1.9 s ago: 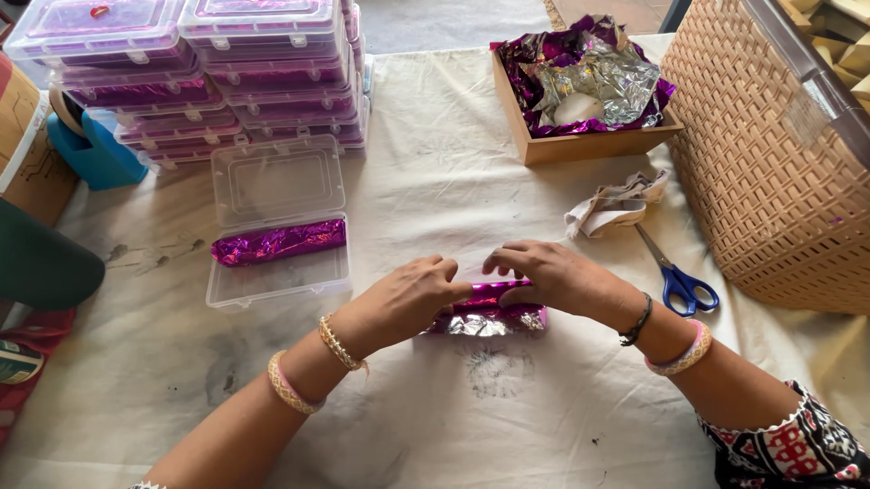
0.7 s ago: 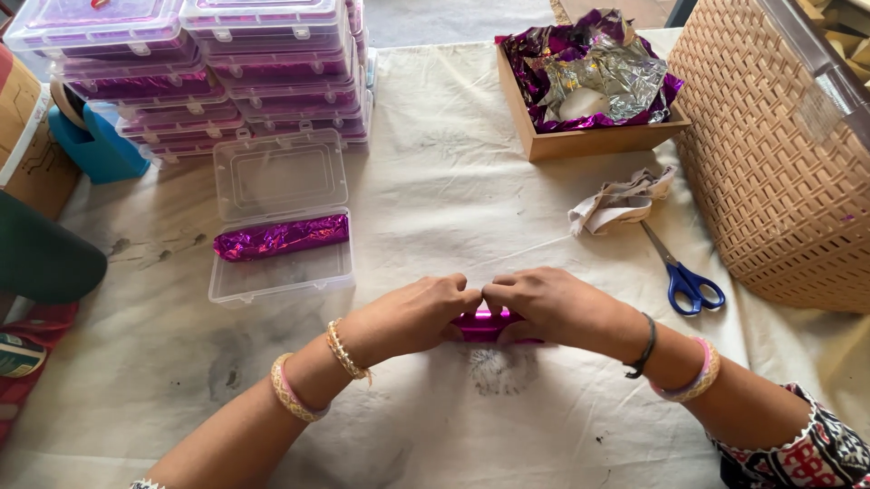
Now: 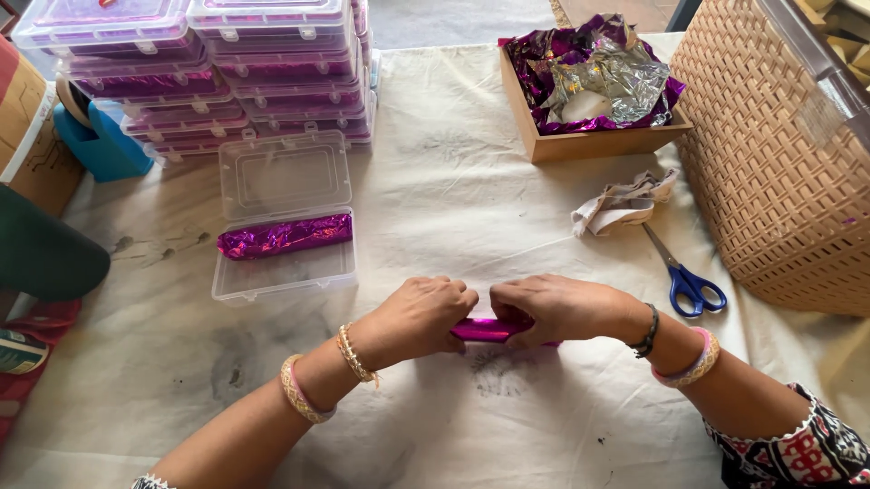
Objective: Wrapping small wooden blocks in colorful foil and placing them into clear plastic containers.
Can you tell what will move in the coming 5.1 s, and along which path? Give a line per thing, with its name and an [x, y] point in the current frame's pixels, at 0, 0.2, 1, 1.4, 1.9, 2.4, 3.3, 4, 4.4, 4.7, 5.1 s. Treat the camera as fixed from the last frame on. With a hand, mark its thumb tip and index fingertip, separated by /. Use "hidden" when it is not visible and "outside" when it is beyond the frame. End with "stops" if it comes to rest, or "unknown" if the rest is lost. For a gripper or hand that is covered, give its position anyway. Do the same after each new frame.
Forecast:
purple foil-wrapped block: [492, 330] [489, 309] [306, 236] [285, 260] [284, 269] [291, 277] stops
left hand: [461, 350]/[459, 313] [459, 324]/[451, 292] [260, 252]/[256, 232] [249, 279]/[243, 251] [249, 281]/[244, 263] [235, 254]/[241, 237] [237, 254]/[248, 234] [232, 257]/[244, 236] [235, 258]/[254, 233] [222, 255]/[234, 226] [203, 236]/[196, 223]
right hand: [511, 348]/[510, 318] [506, 327]/[506, 300] [357, 237]/[347, 220] [324, 258]/[324, 238] [326, 270]/[329, 253] [331, 228]/[332, 225] [338, 237]/[320, 223] [341, 234]/[322, 219] [338, 241]/[315, 227] [339, 234]/[317, 216] [339, 205]/[352, 174]

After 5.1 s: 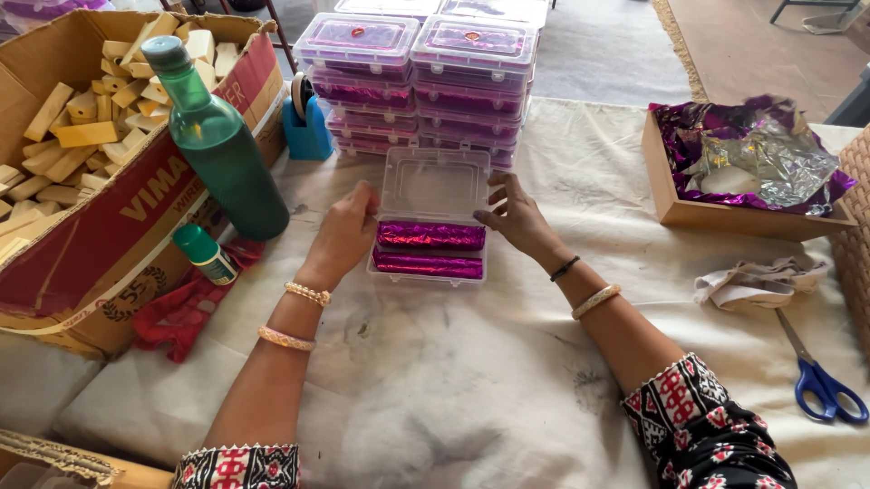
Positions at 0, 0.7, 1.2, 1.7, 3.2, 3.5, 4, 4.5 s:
clear plastic hinged container: [431, 223] [427, 252] [428, 251] [426, 250] [463, 159] outside outside outside
left hand: [370, 213]/[370, 201] [382, 245]/[377, 235] [381, 272]/[397, 218] [390, 290]/[398, 225] [402, 188]/[413, 155] [381, 35]/outside [364, 29]/[360, 5] [399, 18]/outside
right hand: [475, 215]/[491, 191] [488, 261]/[462, 246] [452, 303]/[454, 257] [450, 294]/[448, 267] [522, 176]/[490, 197] [497, 206]/[485, 228] [495, 217]/[488, 233] [493, 221]/[487, 234]

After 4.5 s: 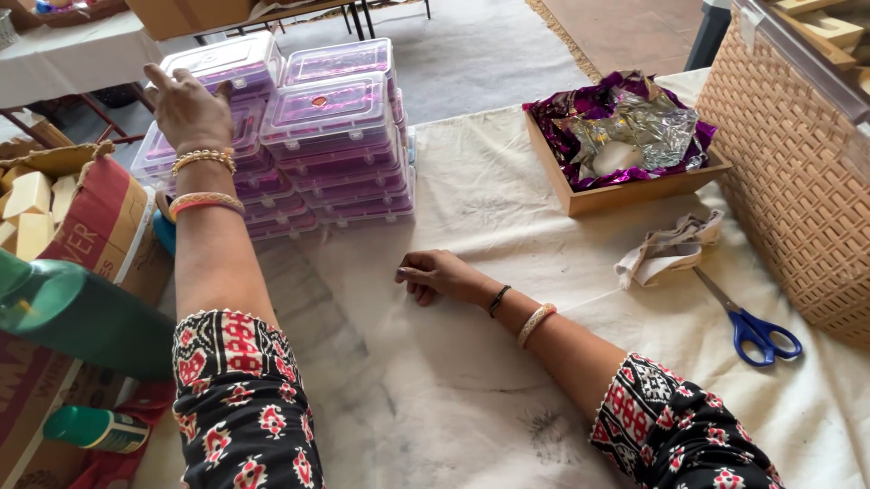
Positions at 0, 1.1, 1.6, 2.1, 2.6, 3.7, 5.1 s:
clear plastic hinged container: [217, 72] [190, 78] stops
left hand: [232, 87]/[178, 80] [549, 384]/[562, 334] outside/[643, 468] [588, 440]/[609, 425] [570, 405]/[586, 402] [566, 401]/[576, 402] [571, 372]/[586, 355]
right hand: [401, 269]/[402, 283] [436, 288]/[431, 283] [586, 143]/[591, 126] outside outside outside outside

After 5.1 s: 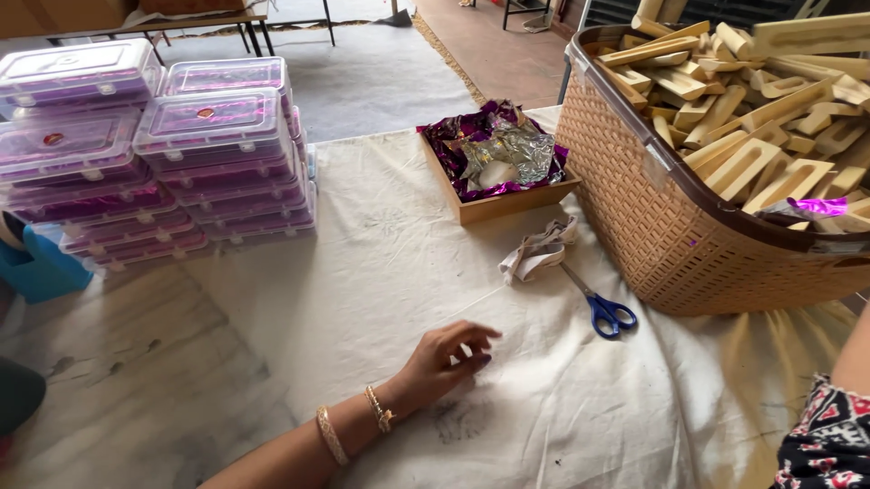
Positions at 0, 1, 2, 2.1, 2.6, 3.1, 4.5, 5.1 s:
off-white cloth rag: [537, 251] [518, 269] [440, 300] [451, 286] [442, 297] [475, 276] [471, 273] [489, 249]
slotted wooden block: hidden [427, 282] [418, 303] [424, 299] [450, 316] stops
slotted wooden block: hidden hidden hidden hidden hidden hidden [718, 160] [752, 95]
left hand: [486, 361]/[498, 344] [408, 298]/[416, 281] [408, 294]/[417, 284] [409, 294]/[416, 286] [424, 311]/[419, 306] [422, 292]/[420, 283] [807, 223]/[775, 195] [761, 111]/[749, 112]
right hand: [825, 112]/[805, 95] [522, 270]/[520, 240] [451, 295]/[434, 292] [464, 283]/[456, 278] [441, 296]/[429, 288] [471, 278]/[470, 261] [460, 278]/[464, 259] [465, 275]/[461, 250]

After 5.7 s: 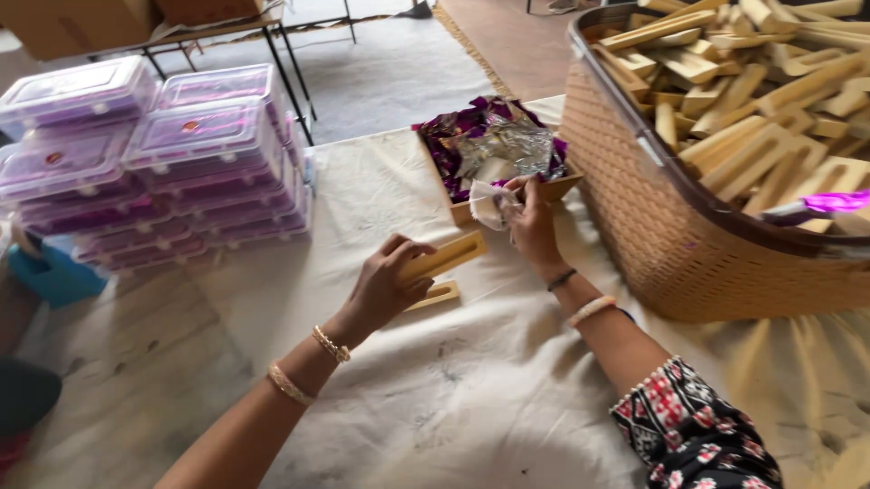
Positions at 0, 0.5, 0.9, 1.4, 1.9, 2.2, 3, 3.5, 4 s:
off-white cloth rag: [489, 204] [444, 256] [407, 290] [453, 223] [453, 242] [477, 219] [455, 240] [444, 251] hidden
slotted wooden block: [442, 258] [413, 276] [437, 265] [415, 246] [411, 234] [407, 264] [398, 269] stops
slotted wooden block: hidden hidden hidden hidden hidden hidden hidden [764, 128] [535, 210]
left hand: [437, 281]/[433, 248] [425, 291]/[399, 260] [433, 298]/[408, 258] [417, 276]/[420, 272] [406, 271]/[400, 252] [398, 282]/[380, 265] [714, 131]/[706, 123] [754, 135]/[736, 126] [517, 227]/[504, 182]
right hand: [493, 208]/[497, 196] [442, 278]/[433, 271] [421, 310]/[407, 294] [460, 241]/[459, 218] [463, 240]/[449, 225] [485, 221]/[482, 220] [458, 264]/[459, 225] [459, 265]/[453, 233] [465, 238]/[462, 217]

